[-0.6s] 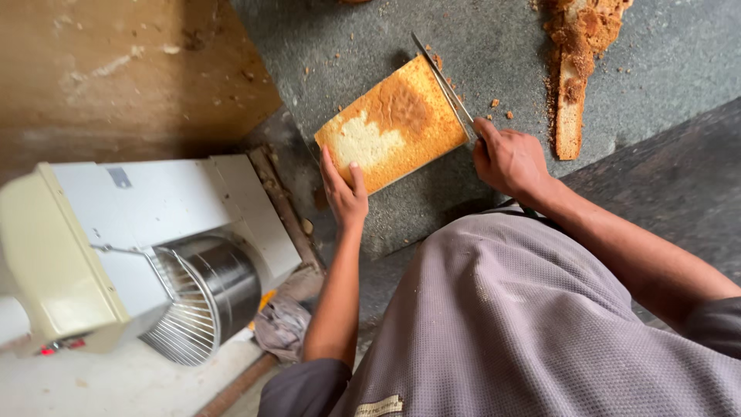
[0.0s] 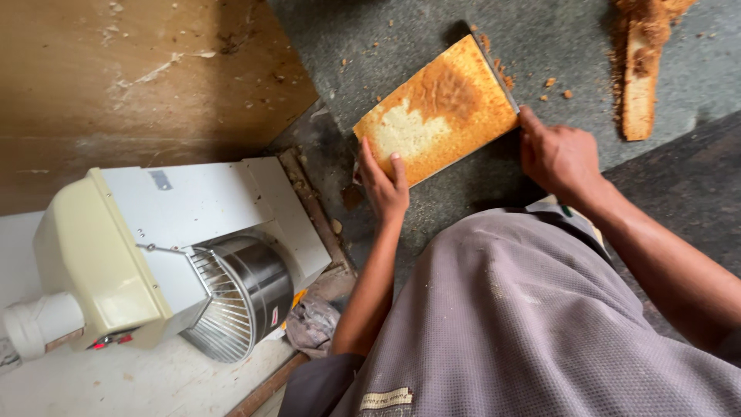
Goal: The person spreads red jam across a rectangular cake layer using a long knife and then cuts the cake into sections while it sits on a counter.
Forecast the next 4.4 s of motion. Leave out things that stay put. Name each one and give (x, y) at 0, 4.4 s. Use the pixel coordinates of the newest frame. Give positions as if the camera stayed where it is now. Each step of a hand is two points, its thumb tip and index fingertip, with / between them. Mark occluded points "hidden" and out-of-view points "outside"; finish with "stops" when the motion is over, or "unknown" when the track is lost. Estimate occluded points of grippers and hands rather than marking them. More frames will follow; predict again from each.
rectangular cake layer: (435, 114) (459, 108)
long knife with green handle: (515, 109) outside
left hand: (396, 155)/(362, 138) (429, 117)/(395, 106)

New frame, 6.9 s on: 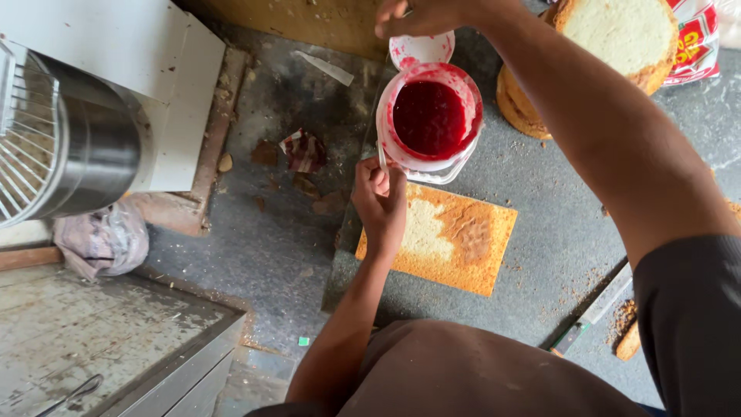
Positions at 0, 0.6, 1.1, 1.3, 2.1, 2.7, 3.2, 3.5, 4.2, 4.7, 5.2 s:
long knife with green handle: (610, 294) (610, 294) (610, 294) (610, 294) (634, 320) (617, 315) (583, 385) (486, 301) (541, 370) (471, 325) (475, 321)
white plastic jam jar: (430, 122) (450, 171) (448, 415) outside (284, 339) (279, 327) (326, 341) (344, 319) (338, 318) (294, 324) (313, 326)
left hand: (398, 168)/(392, 162) (391, 155)/(435, 152) (380, 260)/(428, 246) (365, 250)/(418, 231) (190, 220)/(250, 177) (185, 232)/(239, 164) (238, 241)/(287, 181) (266, 231)/(318, 183) (264, 231)/(312, 188) (226, 241)/(271, 191) (244, 239)/(291, 188)

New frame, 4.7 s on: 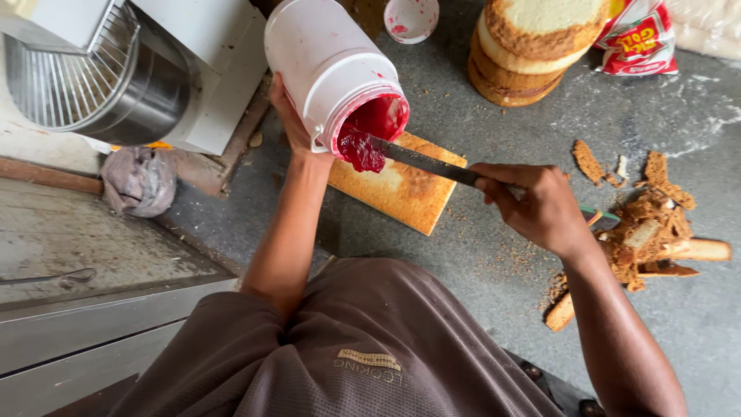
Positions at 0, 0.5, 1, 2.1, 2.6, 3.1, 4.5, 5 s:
rectangular cake layer: (398, 180) (398, 180) (398, 180) (398, 180) (398, 180) (386, 144) (432, 160) (431, 160)
long knife with green handle: (475, 178) (477, 176) (472, 191) (449, 230) (470, 203) (491, 183) (473, 177) (465, 189)
white plastic jam jar: (333, 79) (348, 82) (324, 78) (395, 68) (439, 77) stops
left hand: (274, 76)/(315, 49) (290, 72)/(331, 48) (270, 75)/(309, 49) (361, 61)/(404, 82) (376, 110)/(366, 99) (381, 146)/(361, 148) (400, 215)/(362, 188) (399, 211)/(358, 190)
right hand: (482, 189)/(470, 169) (471, 170)/(459, 162) (488, 203)/(477, 188) (466, 253)/(462, 230) (482, 233)/(484, 207) (509, 215)/(507, 189) (483, 188)/(478, 177) (476, 197)/(471, 186)

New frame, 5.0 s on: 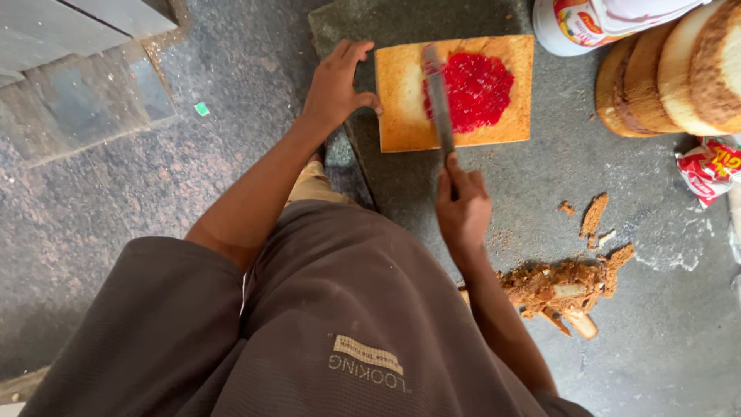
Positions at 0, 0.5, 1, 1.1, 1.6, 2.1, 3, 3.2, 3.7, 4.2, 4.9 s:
rectangular cake layer: (454, 93) (444, 83) (439, 83) (439, 77) (436, 75) (440, 65) (464, 146) (471, 187) (486, 193) stops
long knife with green handle: (448, 154) (435, 145) (425, 149) (444, 139) (445, 134) (511, 131) (489, 245) (475, 266) (453, 285) (455, 236) (429, 207)
left hand: (382, 109)/(369, 45) (376, 108)/(361, 44) (377, 105)/(360, 46) (376, 103)/(358, 45) (373, 101)/(361, 38) (370, 91)/(362, 24) (409, 88)/(448, 57) (426, 120)/(469, 102) (452, 115)/(488, 114) (443, 126)/(485, 112) (453, 119)/(492, 105)
right hand: (450, 171)/(457, 158) (437, 163)/(445, 151) (430, 161)/(435, 152) (442, 158)/(448, 144) (442, 154)/(449, 142) (500, 148)/(515, 136) (476, 245)/(496, 247) (476, 263)/(494, 271) (443, 281)/(466, 289) (447, 235)/(456, 233) (408, 205)/(427, 211)

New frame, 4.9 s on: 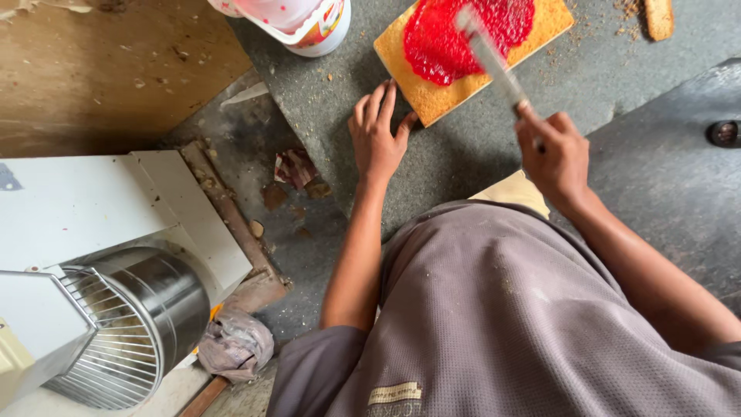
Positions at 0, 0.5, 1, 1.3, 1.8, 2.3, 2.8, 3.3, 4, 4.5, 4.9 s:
long knife with green handle: (519, 102) (489, 107) (529, 73) (526, 94) (506, 97) (536, 91) (549, 74) (611, 29) (578, 29) (586, 28) (575, 36)
left hand: (417, 114)/(392, 82) (418, 117)/(395, 84) (420, 117)/(394, 87) (420, 116)/(399, 85) (420, 112)/(400, 83) (424, 117)/(404, 86) stops
right hand: (523, 125)/(526, 103) (493, 130)/(488, 108) (527, 92)/(524, 79) (523, 112)/(518, 92) (506, 113)/(501, 91) (540, 104)/(537, 82) (550, 95)/(545, 89) (607, 44)/(609, 26) (580, 47)/(581, 27) (594, 38)/(591, 29) (577, 57)/(575, 49)

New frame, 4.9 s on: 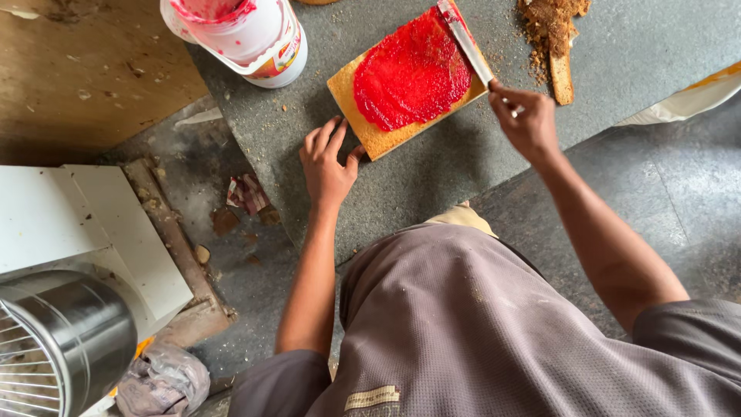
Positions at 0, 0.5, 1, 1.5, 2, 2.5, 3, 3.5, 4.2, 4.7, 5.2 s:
long knife with green handle: (492, 85) (488, 90) (464, 108) (507, 91) (503, 92) (411, 162) (424, 176) (466, 131) (450, 130) (464, 127) (495, 67)
left hand: (364, 146)/(345, 121) (363, 145)/(345, 121) (370, 143)/(353, 123) (375, 143)/(357, 122) (377, 142)/(363, 126) (312, 151)/(298, 148) (299, 146)/(287, 143) (213, 137)/(223, 92) (260, 77)/outside (324, 58)/(302, 52) (373, 130)/(372, 143)
right hand: (494, 101)/(493, 95) (479, 108)/(476, 99) (460, 133)/(456, 117) (494, 108)/(494, 96) (493, 112)/(493, 98) (420, 171)/(412, 155) (434, 188)/(425, 170) (461, 145)/(469, 125) (445, 145)/(455, 122) (452, 143)/(468, 120) (491, 68)/(490, 56)

